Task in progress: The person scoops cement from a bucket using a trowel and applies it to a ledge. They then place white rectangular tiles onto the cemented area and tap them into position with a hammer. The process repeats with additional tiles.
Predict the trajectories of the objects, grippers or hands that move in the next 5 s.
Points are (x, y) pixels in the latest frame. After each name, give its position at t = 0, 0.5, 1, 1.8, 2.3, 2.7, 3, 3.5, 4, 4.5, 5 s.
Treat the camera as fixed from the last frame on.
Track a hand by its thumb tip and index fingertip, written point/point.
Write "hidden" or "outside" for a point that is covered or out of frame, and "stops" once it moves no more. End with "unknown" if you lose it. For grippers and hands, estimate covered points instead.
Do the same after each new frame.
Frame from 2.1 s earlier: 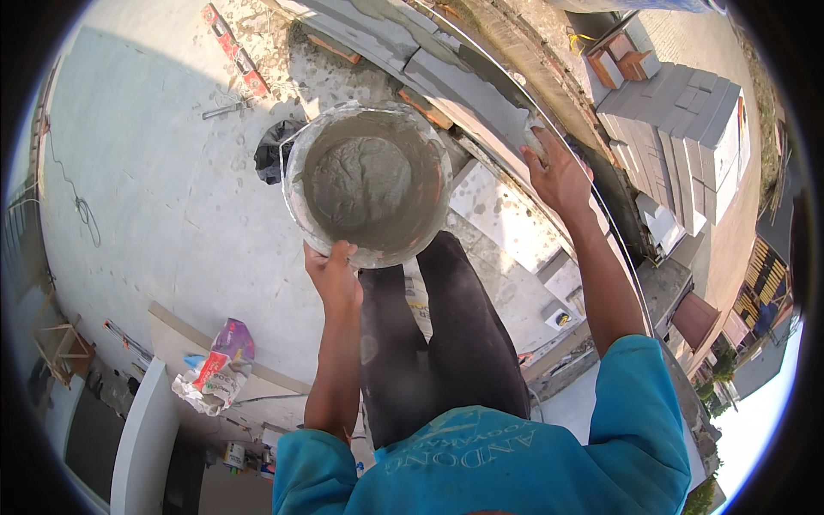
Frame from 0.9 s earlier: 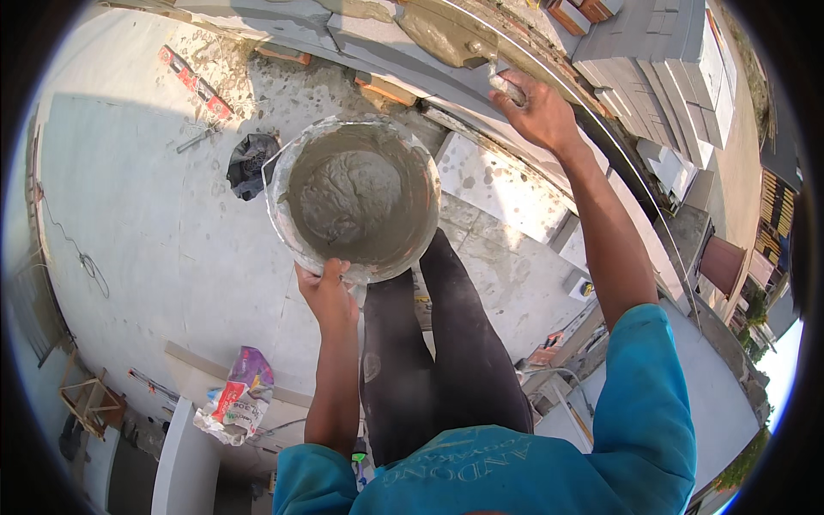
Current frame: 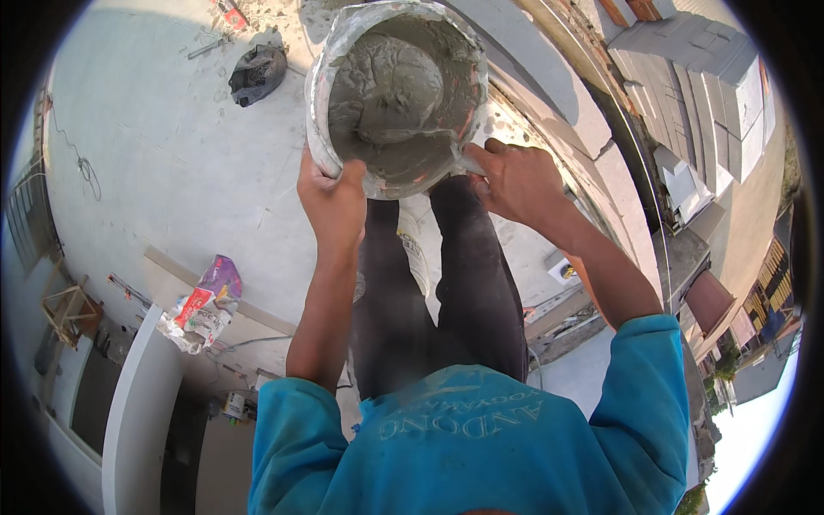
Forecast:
small bucket of cement: (397, 98) (270, 56) (176, 110) (160, 100) (160, 106) (215, 83) (298, 77) (324, 97) (334, 86) stops
wooden-handled trowel: (444, 139) (285, 83) outside outside outside (191, 75) (284, 78) (341, 108) (350, 100) stops
left hand: (360, 158)/(337, 119) (240, 113)/(232, 94) (165, 163)/(160, 154) (155, 147)/(157, 137) (155, 156)/(151, 144) (190, 130)/(186, 115) (262, 112)/(259, 93) (311, 116)/(296, 121) (366, 160)/(368, 152) (555, 145)/(545, 132) (718, 119)/(730, 105)
right hand: (479, 172)/(476, 145) (306, 102)/(305, 114) outside unknown

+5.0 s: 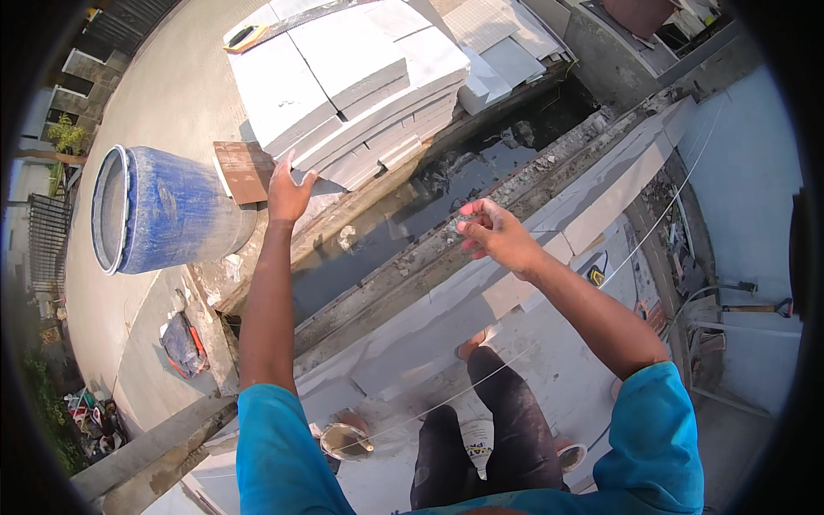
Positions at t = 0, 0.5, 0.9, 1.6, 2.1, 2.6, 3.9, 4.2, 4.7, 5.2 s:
hand saw with yellow and black handle: (294, 21) (294, 21) (314, 24) (401, 8) (387, 13) stops
white rectangular block: (348, 57) (348, 57) (348, 57) (348, 57) (348, 57) (366, 45) (359, 1) (440, 90) (413, 381) (240, 387)
left hand: (313, 176)/(290, 153) (327, 132)/(286, 96) (338, 136)/(296, 100) (335, 137)/(296, 101) (331, 140)/(296, 101) (334, 138)/(301, 101) (325, 136)/(312, 99) (332, 122)/(306, 90) (266, 416)/(264, 407) (332, 481)/(332, 473)
right hand: (463, 223)/(466, 217) (411, 64)/(421, 64) outside/(392, 3) (472, 40)/(477, 44) (405, 55)/(429, 67) (406, 33)/(420, 46) outside (748, 192)/(705, 81) (707, 396)/(680, 214) (285, 459)/(204, 327)

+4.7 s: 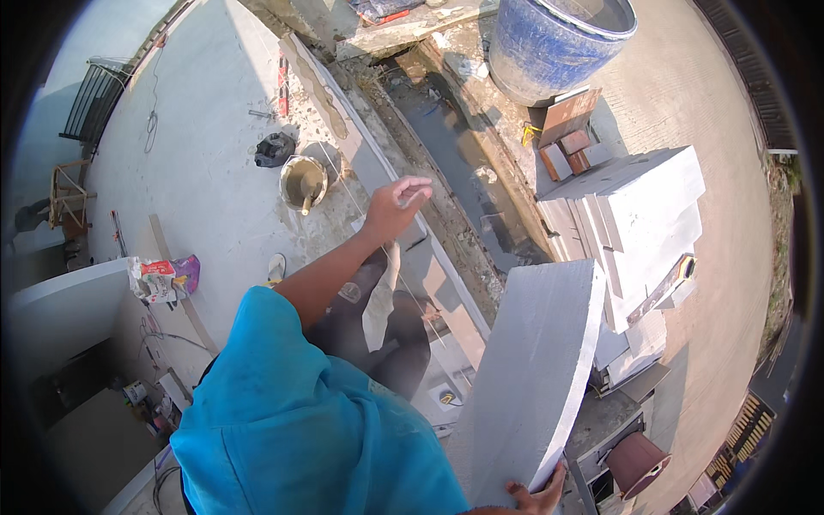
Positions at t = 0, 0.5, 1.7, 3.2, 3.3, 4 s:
white rectangular block: (534, 380) (477, 231) (309, 61) (292, 64) (292, 65) (304, 78)
left hand: (422, 196)/(422, 186) (289, 199)/(295, 197) (352, 133)/(381, 155) (300, 53)/(295, 58) (300, 53)/(296, 59) (293, 46)/(286, 47)
right hand: (510, 482)/(557, 454) (518, 345)/(581, 298) (305, 81)/(331, 49) (303, 69)/(305, 52) (302, 69)/(304, 52) (303, 60)/(314, 41)

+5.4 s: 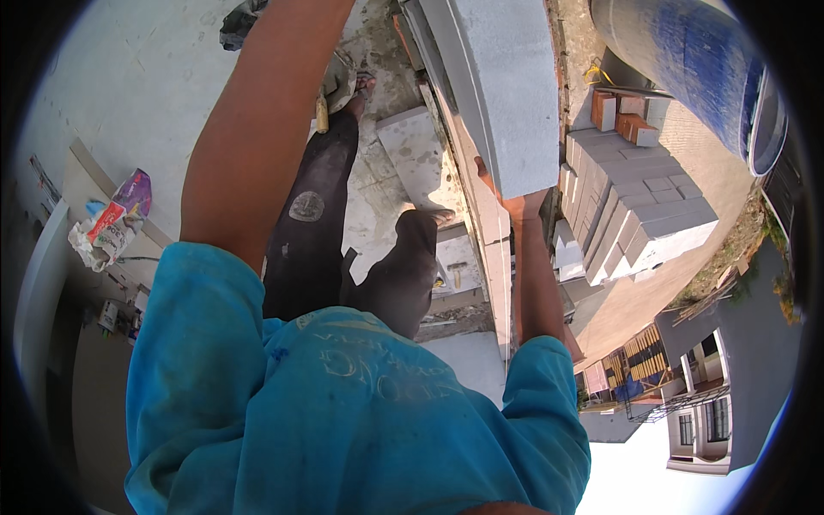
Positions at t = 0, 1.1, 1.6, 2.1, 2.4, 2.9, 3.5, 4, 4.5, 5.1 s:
white rectangular block: (505, 58) (497, 63) outside outside outside outside outside outside outside outside
wooden-handled hammer: hidden hidden hidden (460, 280) (460, 280) (450, 266) (443, 364) (781, 196) hidden (439, 272)
left hand: outside outside (328, 33)/(315, 39) (341, 154)/(336, 131) (281, 188)/(276, 164) (333, 218)/(332, 201) (385, 320)/(394, 287) outside outside outside
right hand: (516, 157)/(504, 132) (495, 162)/(508, 129) (495, 320)/(509, 304) (399, 250)/(399, 248) (428, 256)/(436, 259) (435, 239)/(441, 240) (423, 349)/(428, 295) (619, 136)/(622, 103) unknown

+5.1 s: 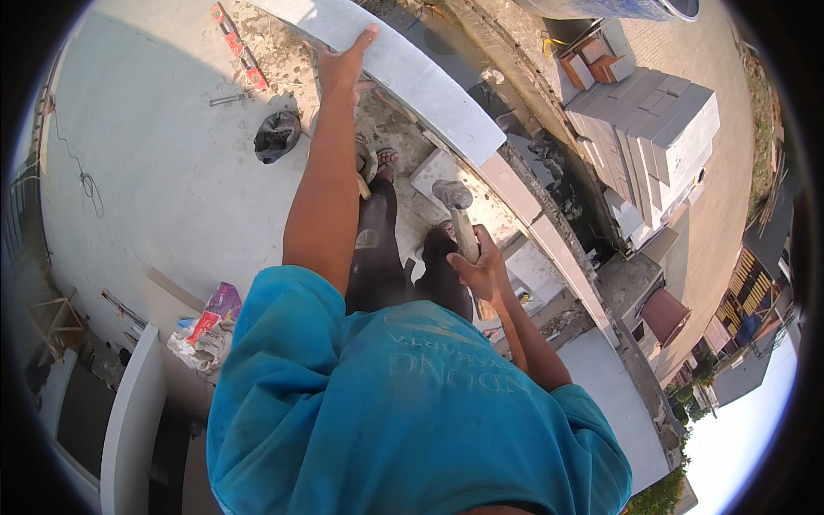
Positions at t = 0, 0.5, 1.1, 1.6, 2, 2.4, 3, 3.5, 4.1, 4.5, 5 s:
white rectangular block: (393, 64) (404, 73) (391, 57) (354, 43) (354, 45) (359, 45) (387, 57) (392, 63) (438, 118) stops
wooden-handled hammer: (465, 234) (483, 203) (463, 238) outside outside (333, 0) (446, 110) (453, 116) (450, 243) (440, 191) (439, 193)
left hand: (375, 36)/(329, 34) (367, 36)/(341, 32) (384, 38)/(338, 36) (382, 35)/(328, 40) (381, 38)/(329, 49) (375, 34)/(322, 40) (357, 25)/(324, 22) (349, 23)/(303, 26) (343, 186)/(335, 182) (380, 299)/(386, 298) (386, 291)/(387, 290)
right hand: (452, 255)/(461, 241) (467, 186)/(471, 193) (449, 258)/(458, 232) (315, 11)/outside (324, 23)/(348, 8) (349, 37)/(380, 17) (443, 134)/(465, 120) (450, 151)/(473, 135) (454, 261)/(464, 246) (446, 208)/(453, 198) (366, 193)/(376, 189)

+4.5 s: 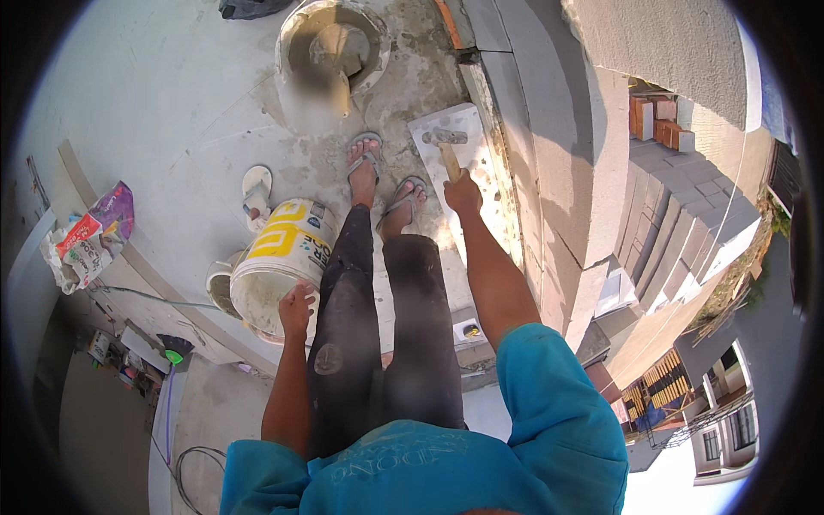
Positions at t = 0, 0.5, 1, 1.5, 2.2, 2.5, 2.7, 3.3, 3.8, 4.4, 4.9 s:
small bucket of cement: (332, 49) (332, 49) (338, 63) (341, 134) (496, 359) (517, 327) (491, 293) (442, 287) (499, 330) (543, 391) (502, 355)
wooden-handled trowel: (340, 72) (340, 72) (348, 105) (359, 152) (451, 332) (511, 342) (593, 295) (614, 158) (551, 319) (504, 359) (592, 312)
left hand: (298, 282)/(308, 282) (311, 274)/(313, 273) (312, 60)/(317, 56) (327, 165)/(323, 134) (422, 326)/(419, 297) (434, 315)/(427, 283) (419, 297)/(404, 267) (381, 309)/(365, 273) (426, 326)/(419, 300) (489, 369)/(490, 347) (447, 354)/(439, 332)
right hand: (444, 184)/(458, 176) (341, 109)/(359, 113) (393, 32)/(385, 18) (387, 195)/(377, 163) (449, 363)/(460, 340) (522, 366)/(504, 356) (574, 334)/(570, 315) (596, 194)/(613, 174) (541, 347)/(555, 330) (501, 382)/(501, 361) (572, 333)/(584, 319)

